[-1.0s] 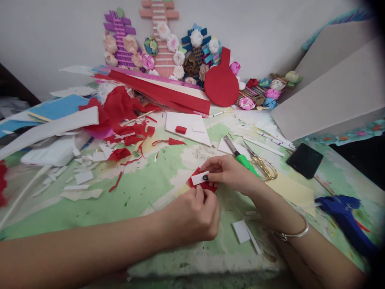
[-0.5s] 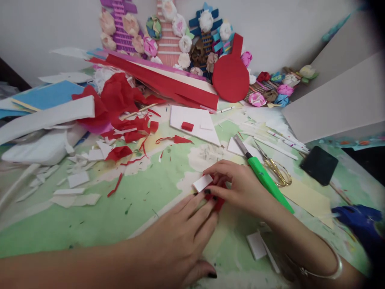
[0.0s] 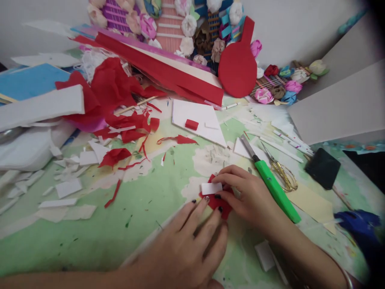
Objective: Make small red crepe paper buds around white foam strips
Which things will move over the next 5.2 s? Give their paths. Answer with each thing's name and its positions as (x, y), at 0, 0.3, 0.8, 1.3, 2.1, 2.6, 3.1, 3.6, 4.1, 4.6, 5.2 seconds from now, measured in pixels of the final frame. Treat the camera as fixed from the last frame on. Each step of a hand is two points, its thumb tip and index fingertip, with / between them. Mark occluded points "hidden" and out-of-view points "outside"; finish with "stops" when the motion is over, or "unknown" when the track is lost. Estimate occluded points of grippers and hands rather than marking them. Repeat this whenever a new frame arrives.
small white foam rectangle: (211, 189) (218, 177) (247, 208) hidden hidden hidden hidden outside hidden hidden hidden
blue hot glue gun: (363, 229) (363, 229) (363, 229) (363, 229) (362, 230) outside outside hidden outside outside hidden
left hand: (225, 287)/(225, 228) (223, 281)/(225, 227) (203, 209)/(209, 191) unknown
right hand: (223, 188)/(211, 186) (231, 181)/(219, 175) (261, 222)/(251, 207) unknown

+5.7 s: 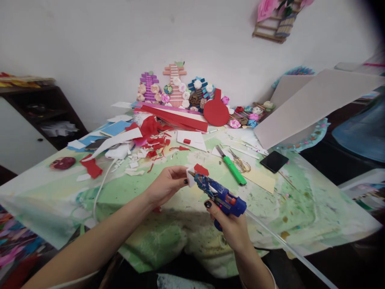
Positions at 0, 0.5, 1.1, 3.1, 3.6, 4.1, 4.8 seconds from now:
blue hot glue gun: (221, 195) (221, 197) (224, 196) hidden (225, 200) (225, 202) (228, 204)

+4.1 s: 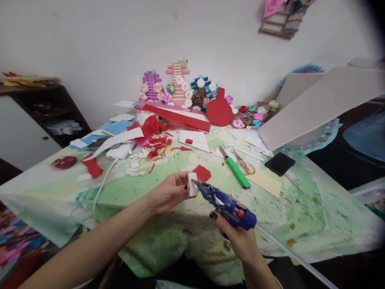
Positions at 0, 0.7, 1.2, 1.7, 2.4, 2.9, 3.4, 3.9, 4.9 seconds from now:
blue hot glue gun: (229, 207) (232, 210) (236, 207) (236, 210) (237, 215) (236, 208) (240, 218) (238, 217) (234, 212)
right hand: (213, 213)/(218, 217) (216, 214)/(223, 220) (218, 209)/(228, 219) (219, 214)/(225, 219) (220, 218)/(227, 225) (218, 211)/(223, 218) (221, 222)/(229, 230) (221, 221)/(230, 230) (215, 217)/(224, 225)

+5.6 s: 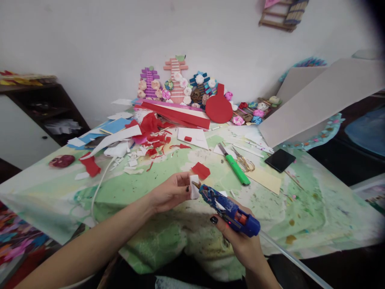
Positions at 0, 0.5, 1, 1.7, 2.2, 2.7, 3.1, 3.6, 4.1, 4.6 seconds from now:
small white foam rectangle: (194, 187) (193, 185) (195, 189) (193, 184) (187, 177) (185, 175) (194, 187) (197, 193) (198, 188) (199, 180)
blue hot glue gun: (231, 211) (232, 219) (232, 214) (251, 207) (302, 198) (309, 197) (313, 196) stops
left hand: (193, 191)/(198, 185) (192, 187)/(198, 183) (194, 192)/(199, 187) (191, 189)/(197, 180) (188, 184)/(189, 177) (186, 182)/(186, 173) (195, 197)/(198, 184) (198, 200)/(200, 192) (197, 189)/(203, 189) (199, 183)/(203, 186)
right hand: (215, 214)/(222, 224) (215, 226)/(225, 234) (216, 217)/(228, 228) (233, 207)/(236, 212) (286, 200)/(301, 208) unknown

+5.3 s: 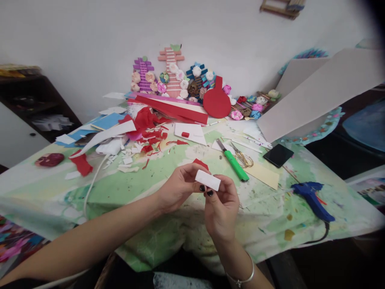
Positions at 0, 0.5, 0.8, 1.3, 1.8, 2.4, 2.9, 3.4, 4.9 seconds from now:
small white foam rectangle: (208, 180) (230, 165) (222, 149) (195, 151) (193, 156) (192, 164) (191, 165) (190, 164) (195, 162)
left hand: (211, 188)/(207, 178) (205, 178)/(205, 170) (204, 199)/(207, 182) (208, 204)/(203, 176) (205, 203)/(200, 179) (201, 199)/(198, 182) (201, 196)/(200, 182) (200, 194)/(200, 183) (192, 166)/(190, 167)
right hand: (209, 187)/(216, 180) (231, 169)/(233, 164) (225, 151)/(227, 146) (198, 152)/(195, 149) (198, 157)/(190, 155) (195, 164)/(190, 164) (195, 164)/(190, 165) (193, 162)/(189, 164) (207, 179)/(197, 170)

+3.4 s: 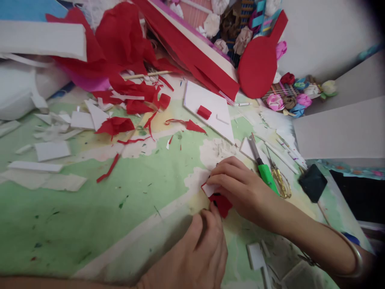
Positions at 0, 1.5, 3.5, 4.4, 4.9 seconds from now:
small white foam rectangle: (211, 189) (219, 183) hidden (234, 189) (235, 195)
small red crepe paper piece: (220, 202) (225, 196) (225, 205) (229, 211) (231, 219)
left hand: (224, 269)/(219, 228) (214, 193)/(207, 190) unknown
right hand: (217, 187)/(207, 186) (234, 223)/(221, 205) (240, 253)/(215, 235) (233, 199)/(230, 185) (237, 205)/(234, 199)

